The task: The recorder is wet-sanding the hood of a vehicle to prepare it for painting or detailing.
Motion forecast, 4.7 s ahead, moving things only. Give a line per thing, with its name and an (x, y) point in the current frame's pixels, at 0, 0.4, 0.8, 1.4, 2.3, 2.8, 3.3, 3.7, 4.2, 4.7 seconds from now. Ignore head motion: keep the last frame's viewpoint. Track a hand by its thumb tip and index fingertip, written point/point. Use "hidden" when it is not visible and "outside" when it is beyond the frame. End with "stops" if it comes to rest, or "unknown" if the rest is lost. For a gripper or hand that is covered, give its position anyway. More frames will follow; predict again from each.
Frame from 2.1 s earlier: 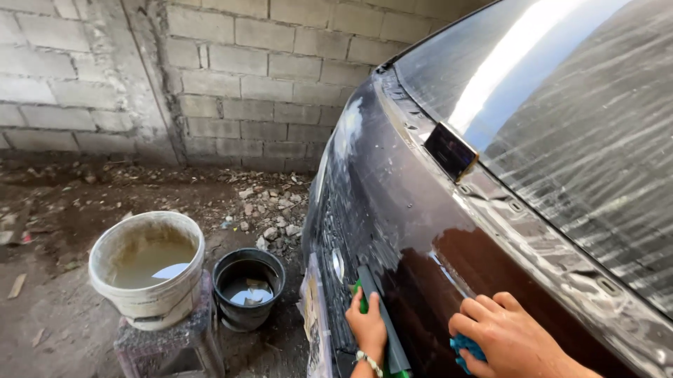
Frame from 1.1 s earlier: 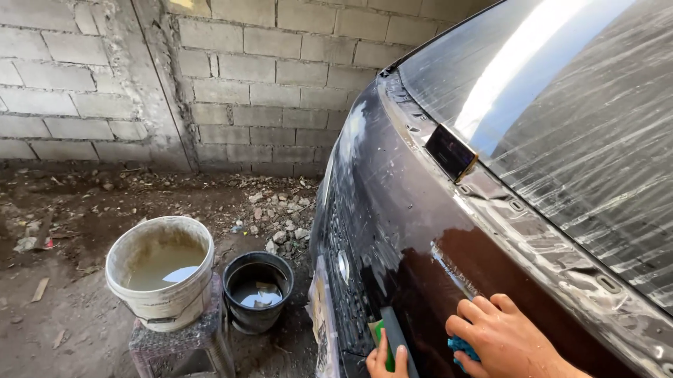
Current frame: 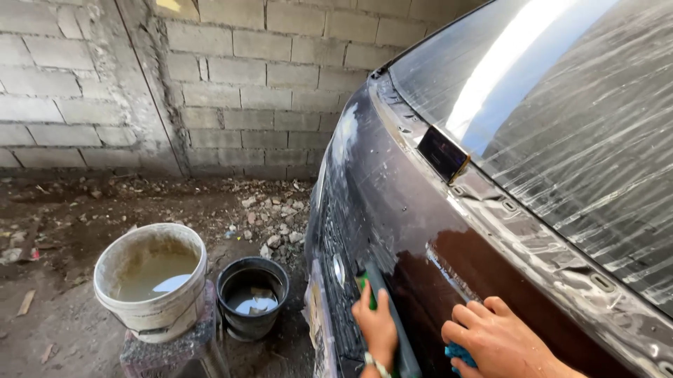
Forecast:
green sanding block wrapped in sandpaper: (387, 317) (396, 318) (401, 315) (415, 338) (408, 334) (412, 323) (419, 332) (423, 341) (432, 356) (445, 374)
blue cloth: (457, 355) (459, 355) (459, 356) (458, 355) (460, 346) (463, 346) (463, 341) (466, 334) (470, 334) (465, 326)
left hand: (383, 295)/(366, 284) (389, 294)/(370, 281) (398, 289)/(379, 275) (420, 320)/(398, 299) (417, 324)/(396, 302) (418, 311)/(396, 290) (417, 303)/(394, 284) (420, 313)/(395, 293) (434, 343)/(408, 322) (454, 366)/(425, 337)
right hand: (458, 364)/(453, 343) (458, 365)/(450, 341) (459, 368)/(450, 342) (461, 366)/(453, 340) (463, 352)/(458, 331) (461, 350)/(456, 330) (461, 344)/(459, 326) (467, 337)/(465, 318) (469, 334)/(468, 314) (470, 332)/(467, 310)

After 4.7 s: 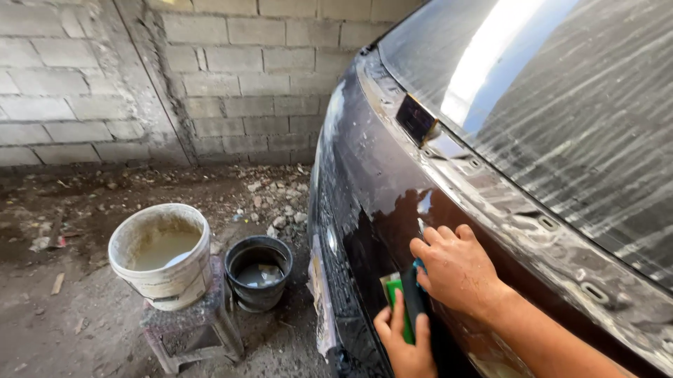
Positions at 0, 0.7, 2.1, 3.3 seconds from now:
green sanding block wrapped in sandpaper: (410, 317) (394, 296) (392, 305) (383, 302)
left hand: (419, 310)/(394, 287) (386, 266)/(366, 252) (395, 289)/(375, 272) (381, 281)/(362, 270)
right hand: (423, 274)/(421, 255) (420, 276)/(418, 258) (413, 289)/(415, 262) (378, 262)/(381, 259)

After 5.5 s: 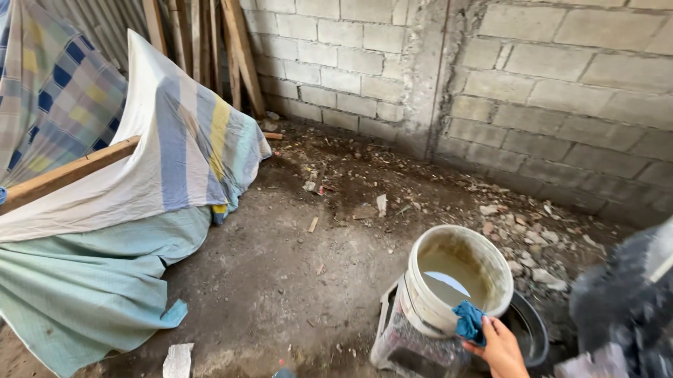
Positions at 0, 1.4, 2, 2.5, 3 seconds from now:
blue cloth: (469, 322) hidden hidden outside hidden

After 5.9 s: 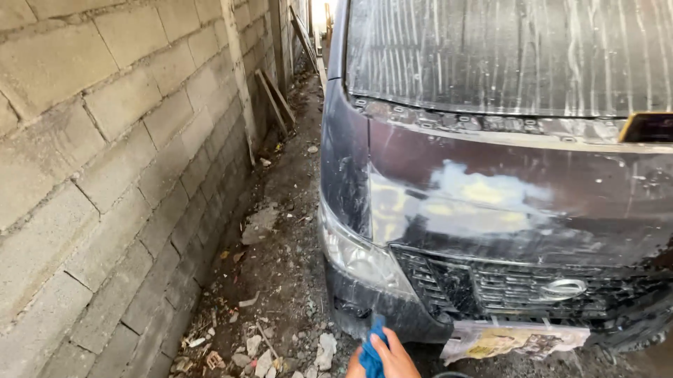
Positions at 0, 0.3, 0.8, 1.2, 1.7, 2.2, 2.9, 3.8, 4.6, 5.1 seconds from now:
green sanding block wrapped in sandpaper: hidden (348, 298) (423, 166) (459, 176) (450, 178) (448, 176) (453, 195) (376, 130) (369, 109) (374, 119)
blue cloth: (373, 352) (344, 296) (416, 169) (443, 159) (396, 126) (395, 144) (420, 150) (344, 114) (341, 99) (338, 115)
right hand: (373, 335)/(378, 329) (349, 284)/(359, 276) (426, 154)/(426, 156) (478, 168)/(466, 166) (461, 178)/(458, 177) (452, 166)/(465, 165) (454, 185)/(482, 188) (368, 130)/(385, 112) (362, 105)/(375, 89) (366, 113)/(380, 97)

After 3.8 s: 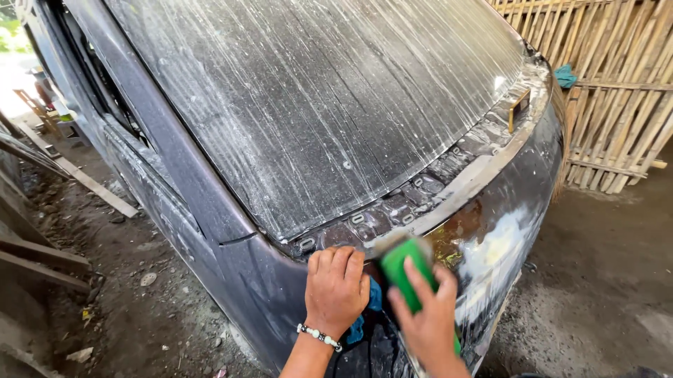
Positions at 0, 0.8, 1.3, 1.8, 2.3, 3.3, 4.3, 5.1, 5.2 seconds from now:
green sanding block wrapped in sandpaper: (416, 289) (402, 274) (421, 284) (397, 299) (397, 298) (417, 300) stops
blue cloth: (366, 305) (347, 289) (362, 316) (363, 319) (357, 313) (358, 309) (355, 310) (350, 304) (351, 301)
left hand: (364, 270)/(360, 250) (338, 268)/(326, 257) (354, 271)/(350, 258) (377, 269)/(370, 254) (376, 253)/(372, 239) (372, 257)/(374, 251) (377, 252)/(373, 256) (385, 248)/(375, 246) (386, 250)/(378, 248)
right hand: (394, 291)/(410, 258) (376, 271)/(387, 242) (390, 279)/(400, 247) (374, 305)/(406, 260) (371, 308)/(407, 263) (390, 311)/(419, 260) (391, 306)/(409, 268) (387, 319)/(400, 275) (388, 317)/(403, 276)

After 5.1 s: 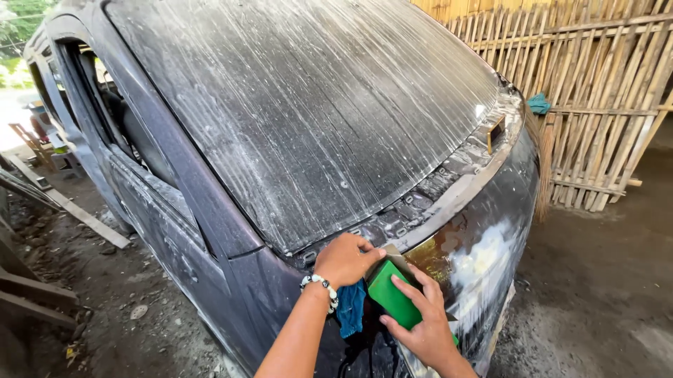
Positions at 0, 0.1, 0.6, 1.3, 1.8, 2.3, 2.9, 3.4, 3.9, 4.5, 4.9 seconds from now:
green sanding block wrapped in sandpaper: (406, 302) (408, 299) (414, 284) (405, 294) (395, 282) (395, 280) (388, 264) (408, 252) (430, 252) (437, 252) (437, 249)
blue cloth: (350, 307) (351, 304) (349, 316) (353, 331) (351, 329) (349, 329) (351, 323) (350, 326) (377, 305) (388, 261) (365, 296)
left hand: (381, 253)/(371, 253) (382, 255)/(374, 254) (349, 268)/(345, 260) (370, 288)/(374, 266) (366, 290)/(362, 271) (368, 287)/(363, 268) (352, 274)/(346, 270) (353, 289)/(342, 278) (381, 274)/(369, 267) (398, 237)/(382, 234) (369, 267)/(361, 256)
right hand: (385, 319)/(395, 276) (386, 318)/(398, 277) (399, 282)/(411, 254) (396, 308)/(401, 275) (377, 285)/(394, 256) (372, 305)/(388, 254) (369, 282)/(372, 251) (384, 265)/(391, 238) (414, 256)/(427, 233) (417, 258)/(432, 236) (414, 256)/(427, 232)

